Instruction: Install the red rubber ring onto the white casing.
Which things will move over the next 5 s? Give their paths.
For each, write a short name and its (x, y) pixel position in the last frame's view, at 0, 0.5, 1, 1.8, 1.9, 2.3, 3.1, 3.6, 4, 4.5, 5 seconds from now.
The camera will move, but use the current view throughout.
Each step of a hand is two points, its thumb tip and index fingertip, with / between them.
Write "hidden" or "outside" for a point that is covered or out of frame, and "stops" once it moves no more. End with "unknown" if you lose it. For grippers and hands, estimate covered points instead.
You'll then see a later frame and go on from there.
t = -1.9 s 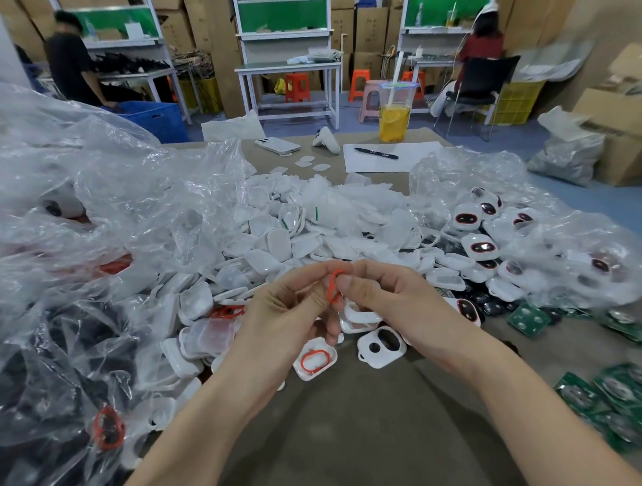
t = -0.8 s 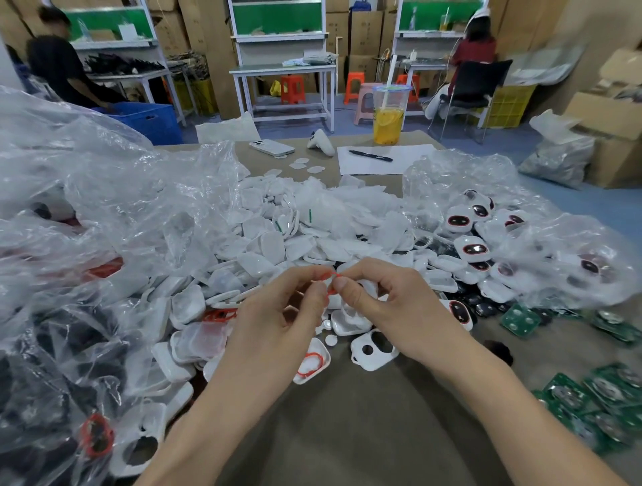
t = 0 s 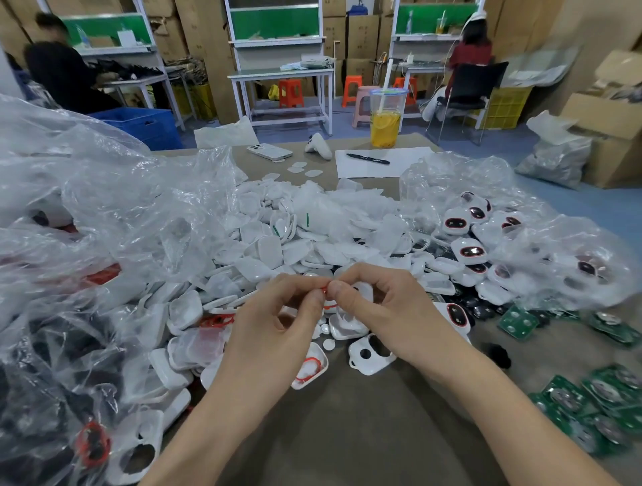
red rubber ring: (327, 294) (325, 277) (291, 257) (312, 283) (313, 285) (313, 275) (314, 280) (314, 282) (317, 282) (327, 278) (325, 281)
white casing with cutouts: (361, 294) (350, 304) (341, 253) (320, 282) (321, 284) (337, 273) (325, 288) (326, 288) (327, 289) (333, 292) (330, 294)
left hand: (319, 292)/(338, 281) (331, 287)/(330, 261) (293, 265)/(290, 237) (321, 286)/(321, 275) (322, 285)/(324, 276) (319, 284)/(316, 268) (319, 289)/(314, 272) (321, 289)/(325, 273) (324, 288)/(326, 274) (319, 287)/(329, 267) (323, 287)/(327, 268)
right hand: (329, 283)/(325, 294) (339, 262)/(319, 282) (343, 262)/(329, 249) (324, 286)/(310, 267) (325, 287)/(308, 269) (345, 272)/(337, 245) (337, 276)/(310, 277) (332, 280)/(304, 279) (333, 276)/(308, 281) (337, 275)/(315, 286) (337, 279)/(311, 291)

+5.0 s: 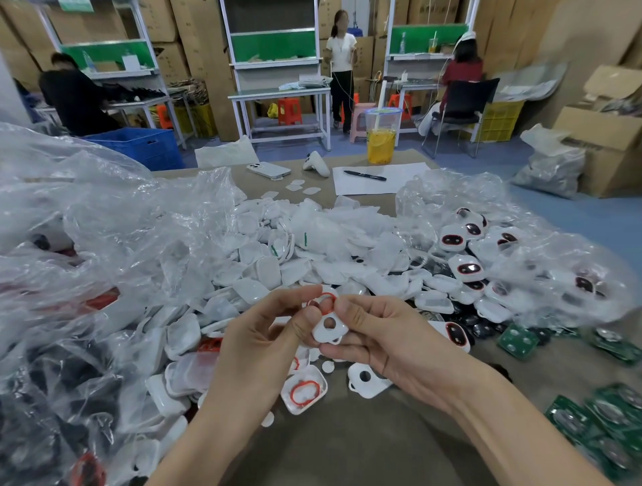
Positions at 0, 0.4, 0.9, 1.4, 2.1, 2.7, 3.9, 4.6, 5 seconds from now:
white casing with cutouts: (327, 318) (327, 321) (323, 323) (327, 311) (322, 304) (326, 308) (330, 312) (323, 313) (324, 308)
left hand: (320, 311)/(323, 292) (318, 313)/(317, 294) (328, 318)/(318, 290) (319, 303)/(306, 300) (309, 304)/(311, 309) (319, 305)/(317, 305) (324, 307)/(318, 311) (314, 305)/(320, 304) (321, 296)/(322, 296)
right hand: (334, 301)/(309, 314) (331, 302)/(304, 315) (327, 305)/(303, 310) (331, 295)/(315, 302) (323, 304)/(313, 309) (333, 302)/(314, 300) (334, 307)/(321, 310) (326, 305)/(312, 308) (320, 306)/(308, 299)

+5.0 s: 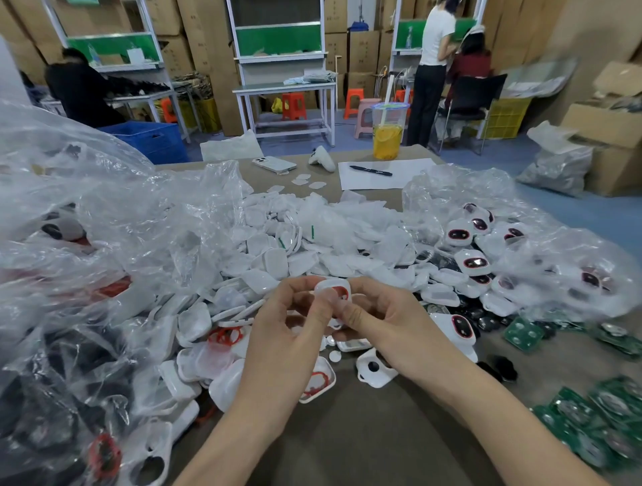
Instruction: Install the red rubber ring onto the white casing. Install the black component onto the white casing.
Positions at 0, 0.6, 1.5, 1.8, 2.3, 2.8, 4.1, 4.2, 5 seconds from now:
red rubber ring: (337, 293) (342, 298) (406, 258) (424, 247) hidden hidden hidden hidden (472, 234)
white casing with cutouts: (333, 298) (345, 304) (422, 255) (426, 255) (431, 255) (442, 251) (479, 244) (484, 242) (470, 244)
left hand: (331, 286)/(331, 286) (323, 286)/(336, 295) (330, 335)/(322, 338) (309, 335)/(309, 327) (318, 342)/(312, 332) (321, 335)/(315, 332) (412, 301)/(434, 287) (421, 302)/(440, 291) (399, 306)/(402, 298)
right hand: (329, 296)/(317, 289) (350, 276)/(333, 289) (414, 237)/(428, 228) (427, 238)/(405, 233) (420, 238)/(414, 234) (433, 235)/(428, 221) (453, 232)/(458, 209) (460, 229)/(466, 207) (459, 233)/(471, 216)

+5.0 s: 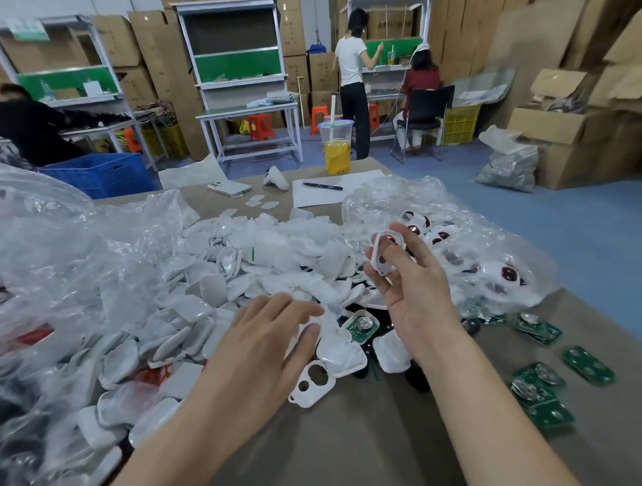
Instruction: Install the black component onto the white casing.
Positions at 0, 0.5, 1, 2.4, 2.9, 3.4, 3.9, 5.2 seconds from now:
red rubber ring: (388, 243) (382, 251) (377, 253) (334, 270) (323, 272) (312, 275) (300, 278) hidden
white casing with cutouts: (387, 253) (381, 260) (375, 263) (342, 280) (316, 290) (305, 285) (301, 285) (270, 299)
black oval component: hidden hidden hidden (288, 295) (289, 297) (281, 303) (281, 301) (271, 294)
left hand: (317, 321)/(325, 313) (371, 390)/(374, 378) (354, 368)/(329, 360) (281, 295)/(302, 300) (288, 308)/(284, 291) (278, 306)/(283, 300) (284, 302)/(277, 297) (267, 294)/(264, 273)
right hand: (377, 244)/(384, 227) (369, 256)/(373, 227) (365, 251)/(366, 230) (331, 260)/(307, 256) (306, 281)/(298, 263) (303, 288)/(295, 257) (300, 288)/(291, 256) (272, 308)/(257, 278)

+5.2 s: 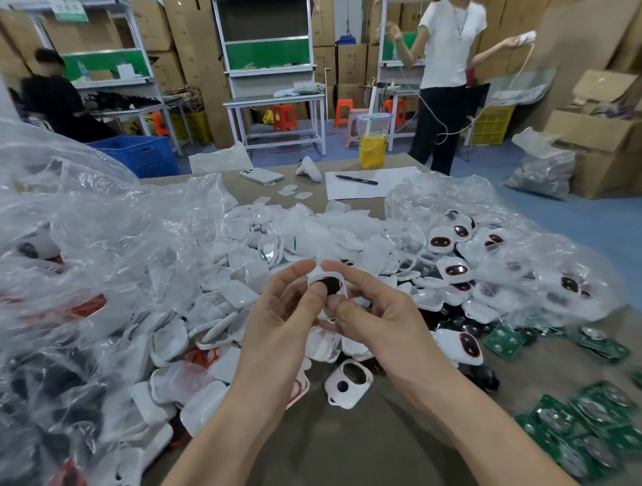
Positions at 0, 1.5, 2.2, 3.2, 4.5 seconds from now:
white casing with cutouts: (327, 291) (390, 265) (374, 271) (356, 284) (331, 300)
black oval component: (328, 286) (394, 254) (381, 263) (364, 278) (339, 293)
left hand: (325, 285)/(319, 264) (319, 353)/(307, 345) (314, 341)/(318, 347) (326, 305)/(332, 295) (321, 298)/(318, 291)
right hand: (328, 300)/(318, 268) (394, 251)/(403, 253) (378, 263)/(379, 250) (359, 277)/(361, 273) (333, 293)/(337, 290)

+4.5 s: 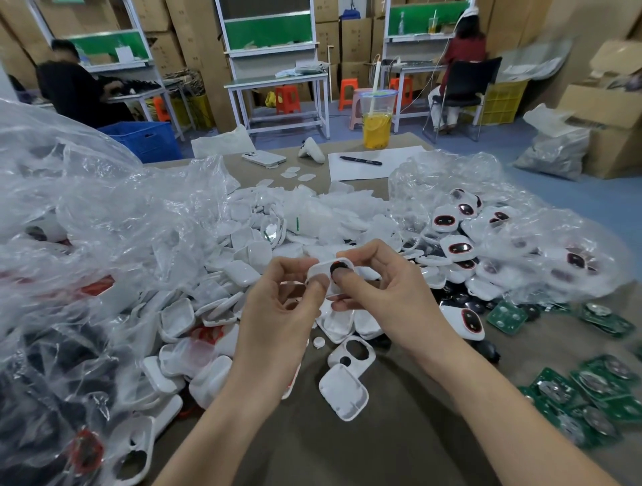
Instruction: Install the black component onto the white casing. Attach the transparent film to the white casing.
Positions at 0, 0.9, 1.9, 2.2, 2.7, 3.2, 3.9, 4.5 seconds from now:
white casing with cutouts: (332, 276) (403, 369) (413, 381) stops
black oval component: (340, 270) (407, 355) (421, 379) stops
transparent film: hidden hidden hidden hidden hidden hidden (347, 283) (377, 282)
left hand: (323, 274)/(320, 267) (287, 335)/(291, 331) (338, 310)/(338, 307) (335, 311)/(337, 306) (346, 321)/(350, 320) (347, 281)/(347, 266) (355, 278)/(358, 281) (363, 291)/(366, 273)
right hand: (335, 270)/(339, 266) (394, 365)/(394, 351) (410, 282)/(408, 282) (395, 303)/(399, 290) (435, 273)/(432, 274) (439, 281)/(430, 276) (427, 283)/(410, 279) (391, 295)/(381, 298)

